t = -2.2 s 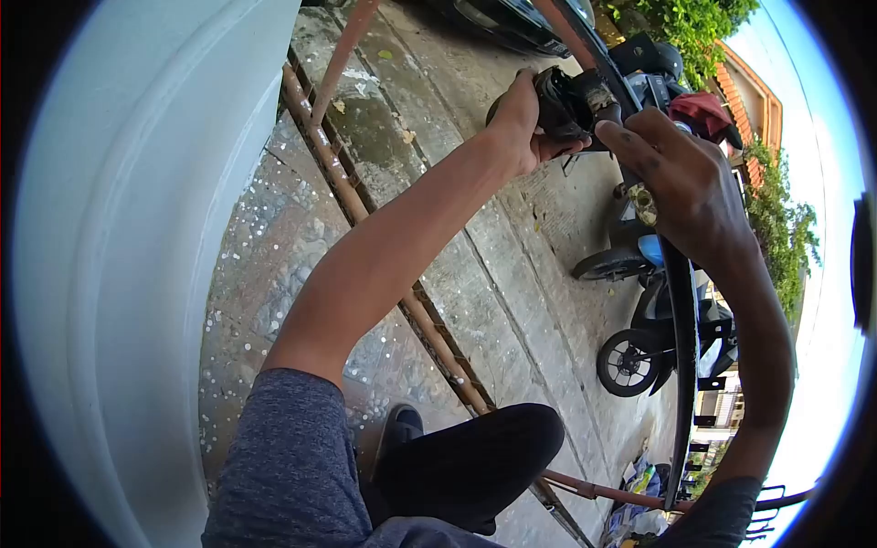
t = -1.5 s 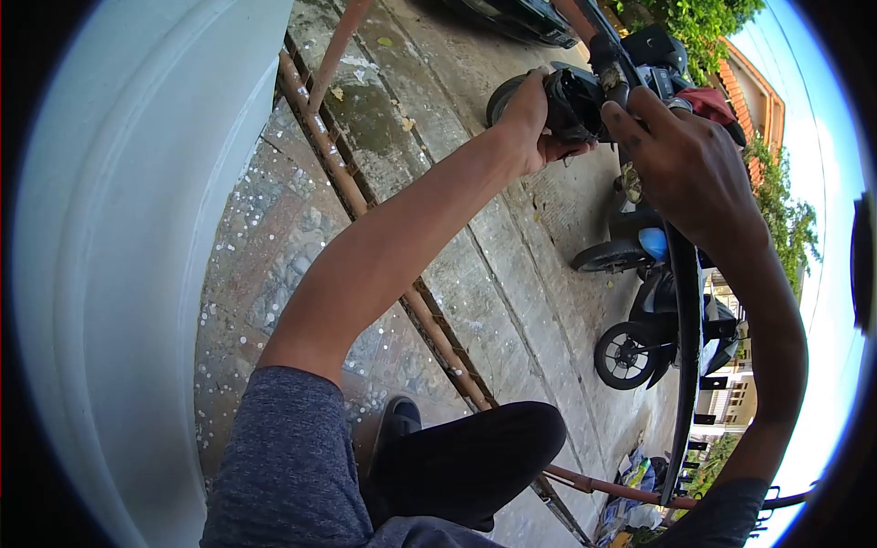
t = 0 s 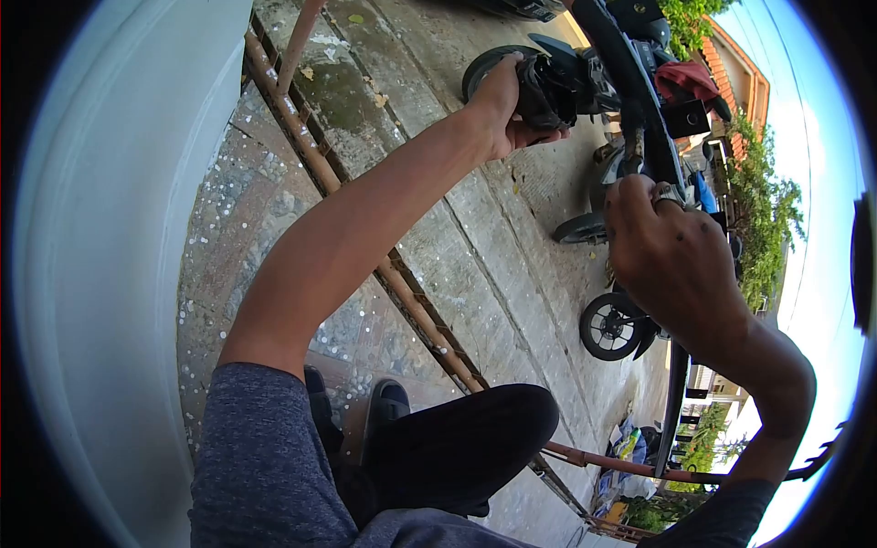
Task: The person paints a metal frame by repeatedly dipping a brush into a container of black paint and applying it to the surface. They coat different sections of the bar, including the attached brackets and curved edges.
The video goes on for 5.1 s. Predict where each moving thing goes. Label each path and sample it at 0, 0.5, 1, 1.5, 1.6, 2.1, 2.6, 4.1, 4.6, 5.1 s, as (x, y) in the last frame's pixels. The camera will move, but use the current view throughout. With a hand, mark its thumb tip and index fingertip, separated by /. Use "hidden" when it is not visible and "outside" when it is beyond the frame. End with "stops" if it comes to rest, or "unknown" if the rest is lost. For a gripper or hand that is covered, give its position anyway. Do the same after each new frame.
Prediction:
small cup of black paint: (544, 93) (543, 92) (529, 66) (519, 59) (518, 60) (517, 64) (523, 86) (571, 179) (583, 199) (553, 143)
paintbrush with dark handle: (629, 175) (630, 228) (625, 40) (607, 36) (627, 76) (599, 159) (623, 220) (720, 315) (705, 396) (751, 307)
left hand: (521, 63)/(557, 92) (523, 64)/(556, 93) (507, 36)/(544, 65) (492, 29)/(530, 57) (492, 31)/(529, 57) (494, 34)/(530, 61) (500, 56)/(537, 88) (563, 139)/(589, 182) (579, 159)/(598, 202) (535, 102)/(566, 140)
right hand: (644, 216)/(647, 206) (638, 267)/(644, 250) (656, 69)/(620, 28) (639, 68)/(608, 38) (652, 120)/(628, 90) (616, 206)/(617, 184) (643, 259)/(650, 232) (733, 317)/(726, 313) (715, 393)/(711, 390) (754, 323)/(761, 306)

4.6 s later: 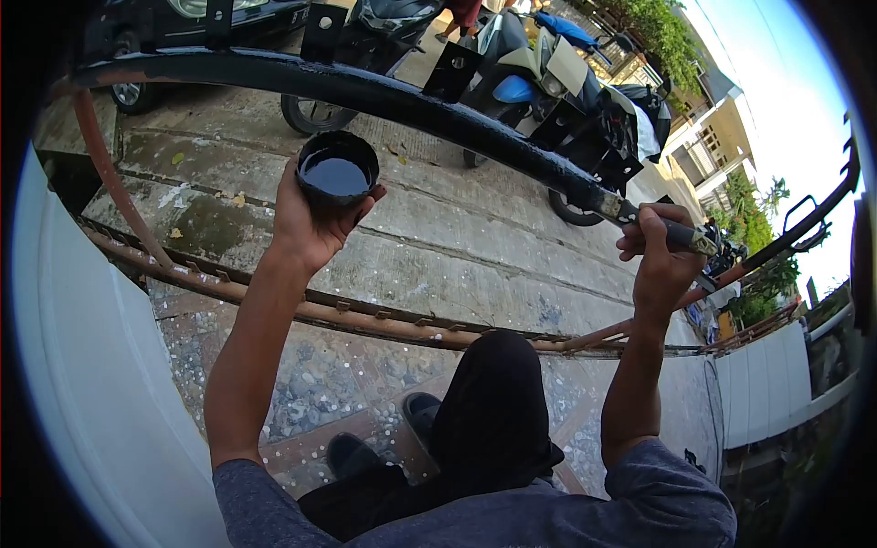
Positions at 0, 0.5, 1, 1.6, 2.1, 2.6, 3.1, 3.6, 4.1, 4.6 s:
small cup of black paint: (337, 171) (283, 159) (205, 136) (201, 136) (201, 141) (207, 144) (190, 147) (179, 143) (165, 127) (165, 127)
paintbrush with dark handle: (641, 219) (465, 120) (109, 80) (161, 118) (210, 153) (131, 155) (147, 95) (131, 109) (125, 138) (114, 109)
left hand: (300, 152)/(356, 157) (243, 152)/(293, 143) (170, 143)/(210, 125) (168, 143)/(204, 125) (172, 144)/(204, 127) (176, 148)/(215, 130) (155, 151)/(196, 128) (145, 149)/(183, 120) (132, 140)/(171, 109) (132, 140)/(172, 116)
right hand: (649, 208)/(644, 206) (485, 134)/(487, 100) (143, 55)/(115, 84) (184, 114)/(173, 121) (241, 178)/(237, 167) (141, 162)/(134, 161) (140, 112)/(164, 104) (122, 118)/(129, 110) (151, 121)/(107, 144) (132, 81)/(106, 116)

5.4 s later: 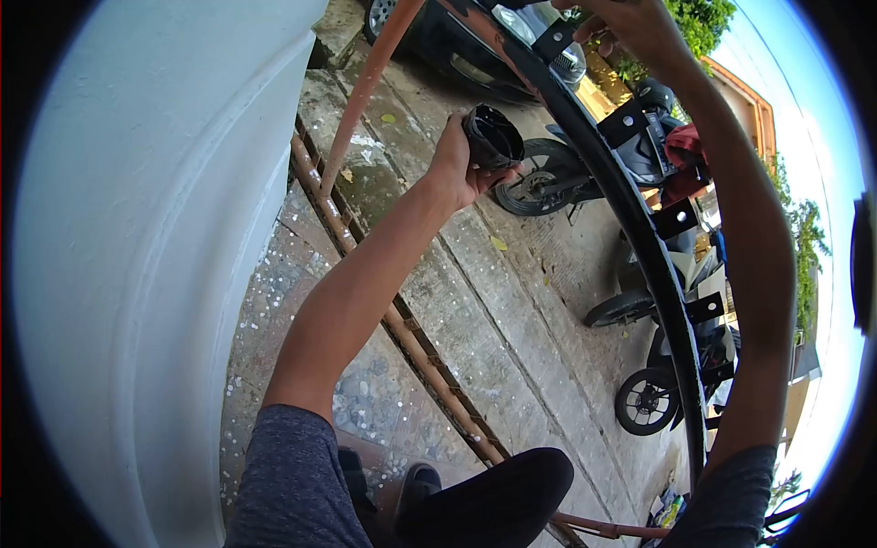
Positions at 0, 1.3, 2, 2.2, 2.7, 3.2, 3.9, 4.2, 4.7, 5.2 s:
small cup of black paint: (492, 140) (504, 154) (484, 158) (490, 160) (490, 160) (503, 170) (508, 159) (488, 140) (469, 127) (462, 123)
paintbrush with dark handle: (565, 8) (567, 147) (535, 146) (517, 166) (520, 162) (555, 224) (616, 181) (503, 12) (490, 4) (510, 1)
left hand: (466, 114)/(506, 135) (479, 129)/(516, 153) (456, 134)/(493, 150) (471, 138)/(500, 151) (467, 140)/(502, 156) (478, 146)/(517, 168) (477, 132)/(520, 154) (460, 119)/(500, 139) (439, 107)/(479, 124) (433, 103)/(474, 120)
right hand: outside (581, 162)/(586, 155) (537, 199)/(540, 188) (533, 212)/(535, 194) (534, 217)/(527, 189) (566, 281)/(562, 256) (613, 196)/(602, 165) (517, 31)/(505, 11) (505, 18)/(487, 2) (522, 4)/outside

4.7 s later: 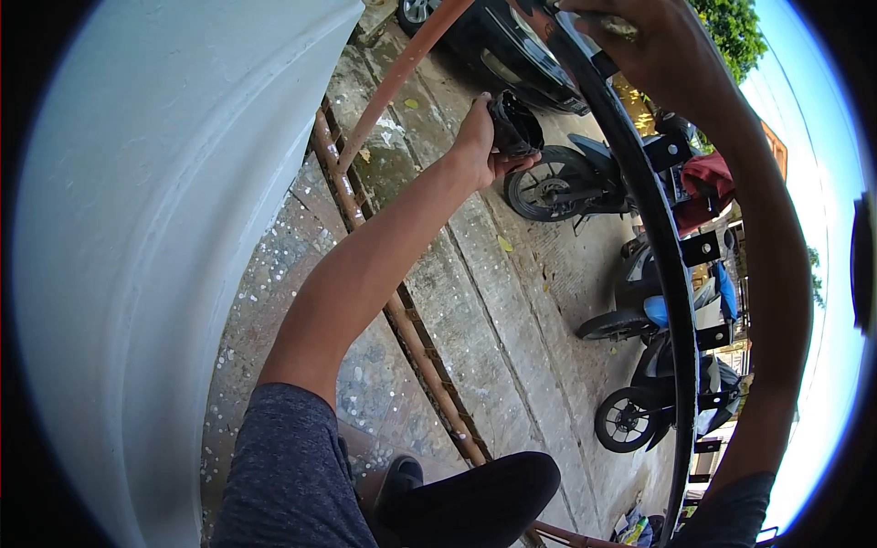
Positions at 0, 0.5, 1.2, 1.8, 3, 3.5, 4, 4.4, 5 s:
small cup of black paint: (514, 126) (507, 121) (513, 125) (526, 130) (526, 152) (519, 146) (513, 141) (508, 137) (541, 147)
paintbrush with dark handle: (582, 14) (600, 16) (565, 26) (593, 133) (652, 89) (624, 60) (595, 35) (572, 18) (639, 117)
left hand: (488, 101)/(524, 125) (482, 96)/(519, 120) (489, 99)/(523, 124) (499, 100)/(535, 126) (503, 122)/(534, 149) unknown
right hand: (594, 31)/(579, 11) (611, 22)/(601, 14) (573, 40)/(565, 30) (613, 171)/(613, 164) (650, 101)/(666, 110) unknown

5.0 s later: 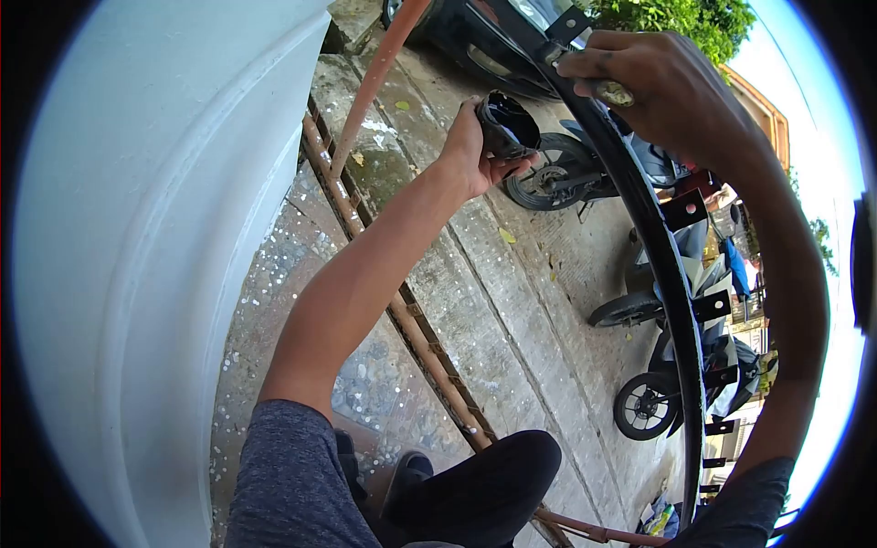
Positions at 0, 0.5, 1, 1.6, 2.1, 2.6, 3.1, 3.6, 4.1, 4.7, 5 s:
small cup of black paint: (507, 126) (515, 199) (500, 298) (540, 321) (548, 296) (495, 237) (462, 150) (478, 127) (477, 108) (469, 60) (465, 38)
paintbrush with dark handle: (578, 71) (779, 329) (676, 353) (732, 402) (711, 354) (637, 265) (595, 188) (603, 206) (595, 162) (576, 46) outside
left hand: (477, 104)/(520, 126) (485, 167)/(537, 197) (471, 251)/(532, 284) (517, 285)/(572, 302) (519, 259)/(575, 277) (451, 194)/(516, 217) (409, 112)/(482, 139) (430, 82)/(505, 120) (433, 70)/(501, 103) (434, 32)/(492, 57) (429, 11)/(486, 38)
right hand: (605, 100)/(585, 81) (787, 348)/(788, 314) (687, 361)/(681, 336) (729, 415)/(733, 393) (714, 358)/(709, 348) (638, 266)/(631, 259) (617, 213)/(610, 182) (600, 224)/(606, 190) (597, 184)/(598, 154) (586, 44)/(575, 39) outside

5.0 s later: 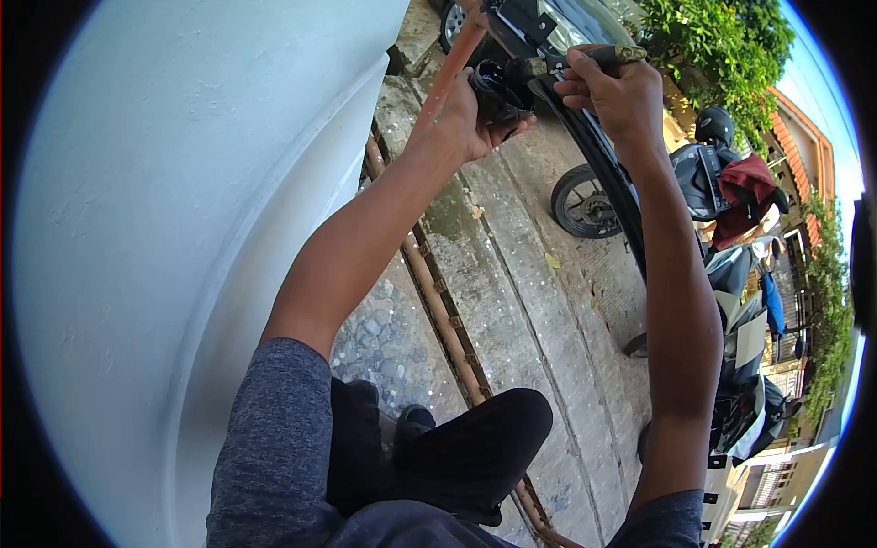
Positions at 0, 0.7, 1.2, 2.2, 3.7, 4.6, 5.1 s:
small cup of black paint: (500, 93) (493, 88) (488, 80) (483, 60) (499, 63) (517, 103) (516, 113)
paintbrush with dark handle: (569, 60) (520, 37) (514, 35) (465, 9) (503, 53) (575, 170) (574, 196)
left hand: (469, 68)/(518, 92) (455, 64)/(505, 84) (457, 62)/(500, 79) (465, 34)/(492, 53) (474, 46)/(506, 65) (492, 83)/(530, 104) (489, 94)/(526, 116)
right hand: (569, 53)/(569, 57) (515, 31)/(526, 31) (511, 37)/(509, 32) (475, 8)/(468, 6) (521, 56)/(521, 62) (596, 187)/(577, 174) (579, 230)/(589, 229)

